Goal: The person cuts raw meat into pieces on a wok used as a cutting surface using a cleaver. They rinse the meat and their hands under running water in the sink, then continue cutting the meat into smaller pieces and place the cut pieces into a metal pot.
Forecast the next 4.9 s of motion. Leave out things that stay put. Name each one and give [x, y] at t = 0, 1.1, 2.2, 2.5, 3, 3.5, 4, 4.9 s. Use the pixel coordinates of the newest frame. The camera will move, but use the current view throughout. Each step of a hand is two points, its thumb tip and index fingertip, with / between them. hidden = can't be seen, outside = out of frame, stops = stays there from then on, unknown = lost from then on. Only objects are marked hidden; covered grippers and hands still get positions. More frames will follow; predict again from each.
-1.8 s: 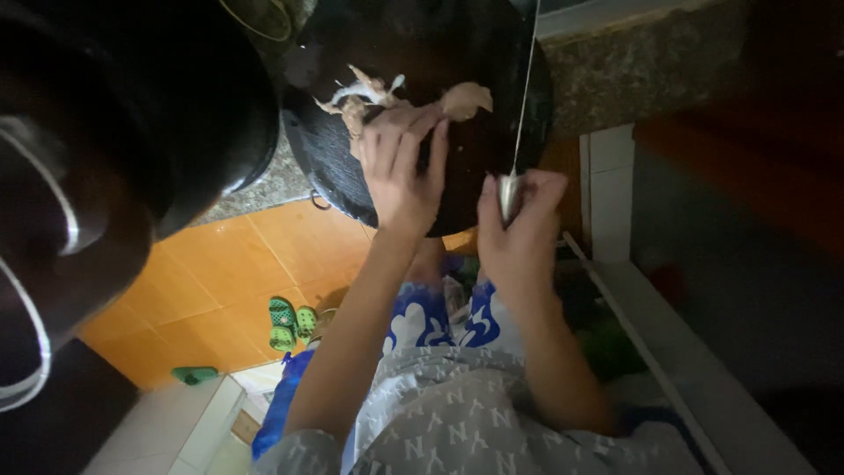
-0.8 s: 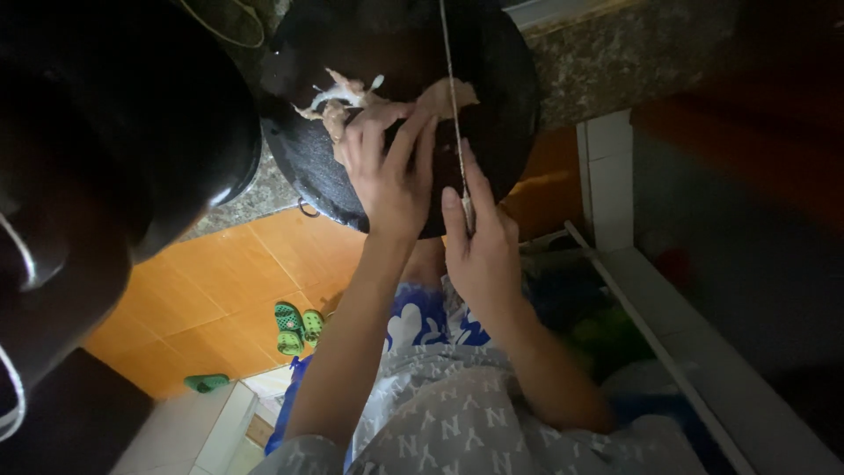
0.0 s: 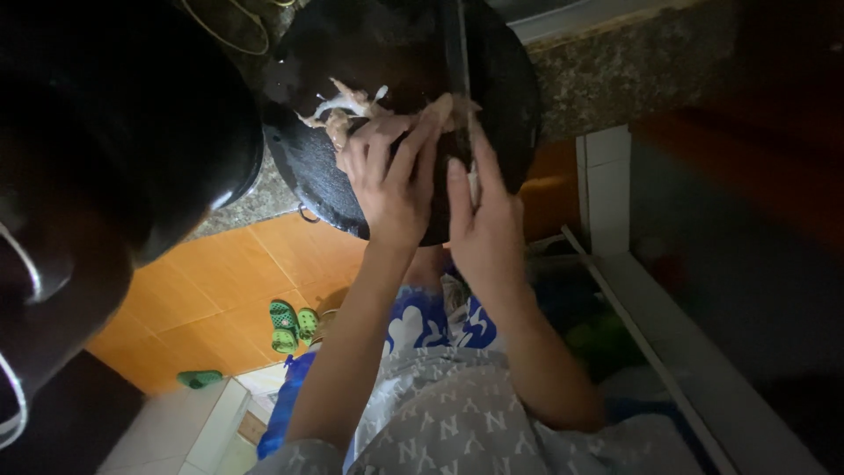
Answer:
steel cleaver: [466, 92] [464, 137] [480, 125] [458, 133] [461, 109] [474, 145] [460, 148] [454, 109]
small boneless slab of meat: [451, 112] [450, 121] [440, 126] [436, 125] [430, 127] [444, 129] stops
left hand: [430, 140]/[429, 117] [429, 141]/[420, 115] [430, 152]/[415, 138] [425, 151]/[415, 132] [421, 151]/[410, 133] [423, 152]/[419, 127] stops
right hand: [454, 161]/[476, 111] [461, 223]/[479, 174] [465, 189]/[484, 140] [451, 217]/[471, 169] [456, 187]/[473, 141] [465, 218]/[481, 173] [459, 236]/[474, 189] [447, 184]/[466, 140]

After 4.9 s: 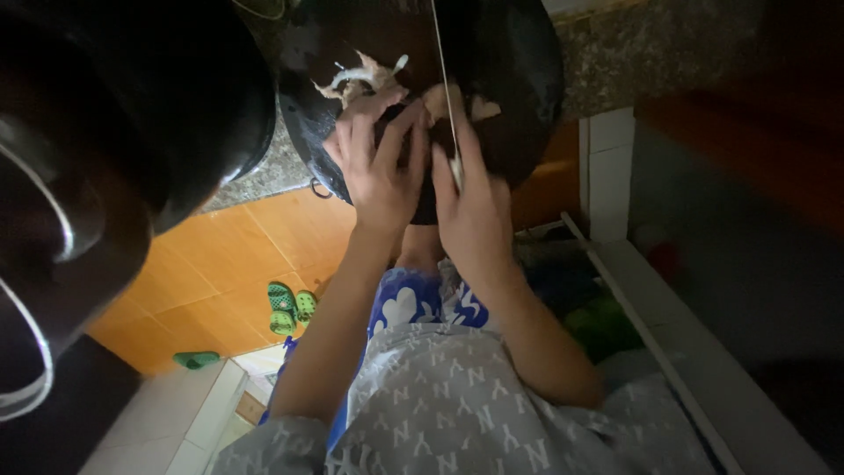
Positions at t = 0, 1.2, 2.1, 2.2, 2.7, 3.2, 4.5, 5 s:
steel cleaver: [446, 82] [449, 106] [451, 108] [453, 128] [460, 136] [501, 109] [452, 81] [441, 86]
large ragged piece of meat: [355, 87] [355, 87] [355, 87] [355, 87] [355, 87] [355, 87] [364, 88] [373, 95]
small boneless slab of meat: [442, 102] [441, 107] [429, 109] [431, 109] [427, 102] [426, 103] [431, 80] [431, 80]
small wedge-shaped slice of meat: [484, 108] [484, 108] [484, 108] [484, 108] [484, 108] [511, 109] [501, 100] [501, 100]
left hand: [423, 126]/[415, 103] [419, 124]/[414, 108] [420, 123]/[406, 109] [420, 122]/[407, 109] [415, 115]/[401, 102] [421, 138]/[408, 101] [403, 110]/[392, 76] [393, 101]/[386, 82]
right hand: [440, 160]/[458, 114] [443, 201]/[458, 160] [445, 188]/[460, 144] [449, 203]/[465, 160] [455, 214]/[473, 175] [479, 193]/[498, 152] [444, 172]/[460, 122] [445, 184]/[461, 136]

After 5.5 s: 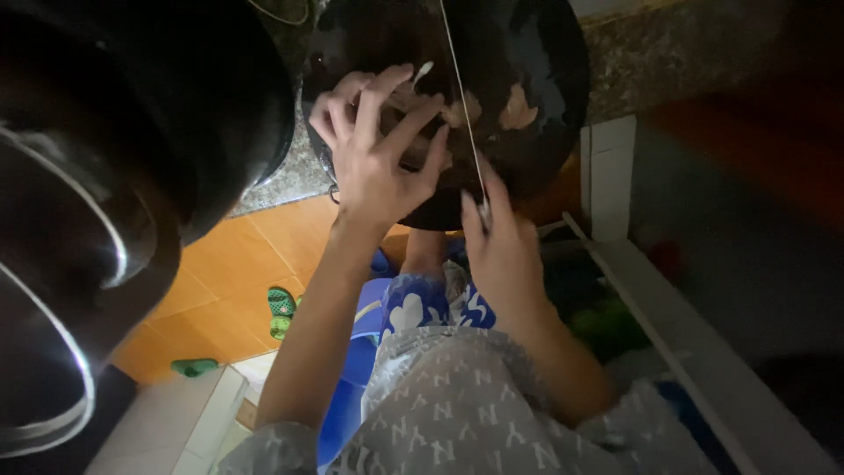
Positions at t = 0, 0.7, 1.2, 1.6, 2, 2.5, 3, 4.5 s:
steel cleaver: [463, 100] [472, 114] [468, 110] [466, 104] [473, 118] [475, 132] [474, 116] [519, 124]
large ragged piece of meat: [404, 100] [404, 100] [404, 100] [404, 100] [409, 107] [418, 115] [422, 114] [413, 145]
small boneless slab of meat: [462, 111] [468, 122] [470, 125] [471, 120] [475, 123] [476, 121] [480, 116] [471, 120]
left hand: [440, 129]/[438, 104] [440, 130]/[435, 114] [443, 150]/[447, 125] [456, 151]/[459, 129] [450, 139]/[448, 119] [445, 129]/[436, 117] [435, 122]/[428, 112] [382, 127]/[359, 81]
right hand: [465, 194]/[481, 148] [467, 203]/[483, 162] [467, 193]/[482, 147] [469, 198]/[485, 152] [476, 217]/[493, 169] [479, 220]/[494, 176] [478, 206]/[493, 162] [502, 217]/[507, 181]

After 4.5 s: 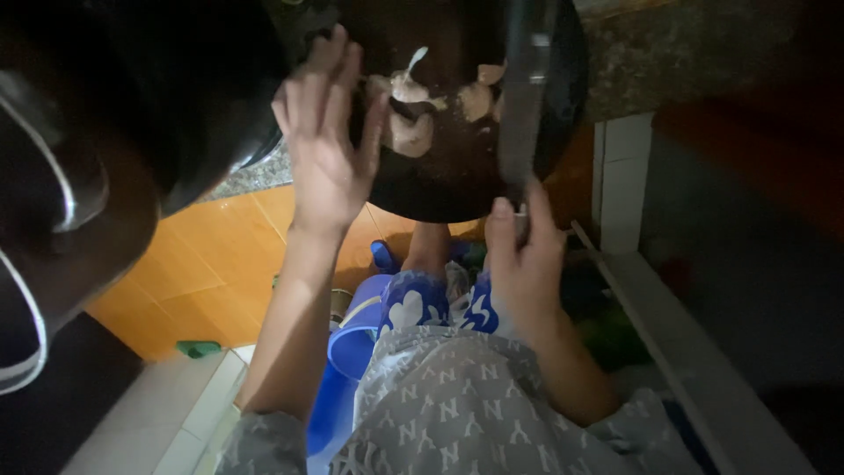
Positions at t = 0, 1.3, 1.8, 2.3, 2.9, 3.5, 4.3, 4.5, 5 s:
steel cleaver: [522, 106] [502, 79] [487, 64] [453, 42] [501, 35] [408, 103] [380, 114] [376, 115] [375, 123]
large ragged piece of meat: [409, 121] [389, 134] [384, 148] [381, 129] [357, 156] [364, 157] [364, 162] [364, 160] [357, 169]
pale piece of bone with gristle: hidden hidden hidden hidden [422, 99] [412, 115] stops
left hand: [377, 102]/[354, 49] [395, 177]/[381, 61] [378, 186]/[339, 68] [339, 181]/[355, 78] [375, 168]/[376, 157] [366, 165]/[363, 158] [367, 163]/[370, 163] [365, 164]/[374, 166] [356, 169]/[361, 185]
right hand: [500, 203]/[507, 167] [444, 156]/[480, 125] [412, 134]/[443, 109] [397, 124]/[433, 94] [466, 110]/[487, 99] [431, 200]/[447, 193] [408, 185]/[432, 165] [405, 184]/[429, 166] [401, 194]/[425, 175]

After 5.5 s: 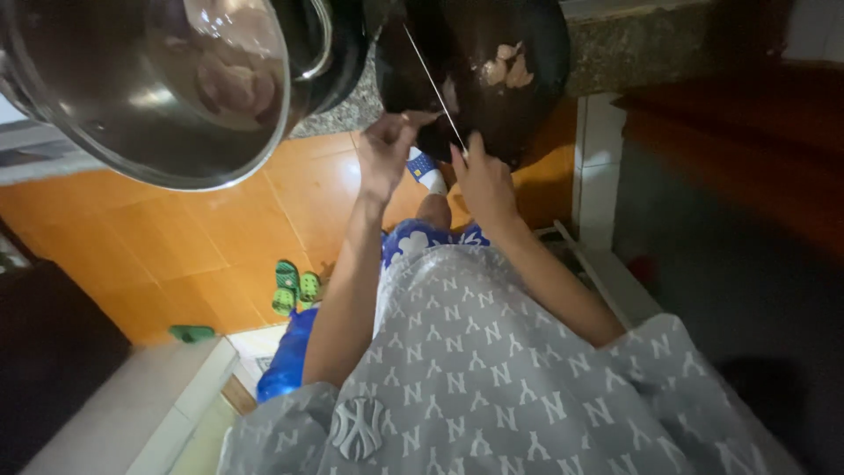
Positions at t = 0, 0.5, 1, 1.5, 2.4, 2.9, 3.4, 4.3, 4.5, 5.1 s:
steel cleaver: [438, 92] [431, 70] [453, 78] [435, 85] [442, 75] [501, 52] [479, 32] [439, 27] stops
large ragged piece of meat: [414, 120] [415, 109] [401, 99] [409, 101] [408, 103] [405, 140] [406, 147] [398, 169] [397, 183] [433, 152]
pale piece of bone with gristle: [450, 95] [456, 86] [456, 86] [456, 86] [456, 86] [456, 86] [456, 86] [484, 154] [471, 216] [543, 150]
left hand: [414, 113]/[421, 118] [419, 104]/[425, 104] [397, 105]/[399, 115] [414, 101]/[403, 104] [413, 103]/[418, 104] [393, 142]/[407, 126] [396, 150]/[408, 135] [381, 179]/[404, 160] [376, 201]/[400, 175] [412, 169]/[442, 141]
right hand: [449, 140]/[468, 124] [438, 117]/[456, 109] [455, 142]/[466, 134] [434, 135]/[452, 130] [441, 126]/[457, 120] [487, 98]/[509, 80] [459, 91]/[472, 66] [502, 165]/[481, 134] [523, 205]/[488, 194] [594, 157]/[552, 134]

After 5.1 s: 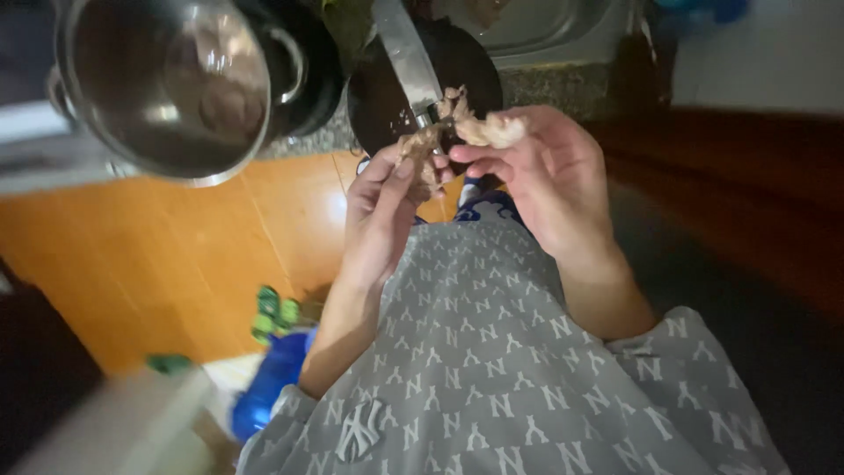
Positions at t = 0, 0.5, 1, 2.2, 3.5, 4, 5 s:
steel cleaver: [414, 71] [414, 71] [414, 71] [492, 117] [523, 80] [509, 80] [505, 56]
large ragged piece of meat: [422, 150] [512, 137] [532, 77] [475, 164] [497, 98] [496, 97] [499, 91]
left hand: [405, 163]/[428, 143] [512, 135]/[521, 131] [527, 93]/[526, 96] [478, 175]/[477, 158] [487, 120]/[486, 105] [493, 119]/[490, 106] [494, 116]/[494, 101]
right hand: [531, 138]/[503, 125] [642, 187]/[644, 181] [619, 207]/[626, 201] [489, 174]/[506, 158] [538, 154]/[534, 150] [531, 162]/[536, 154] [525, 138]/[532, 132]

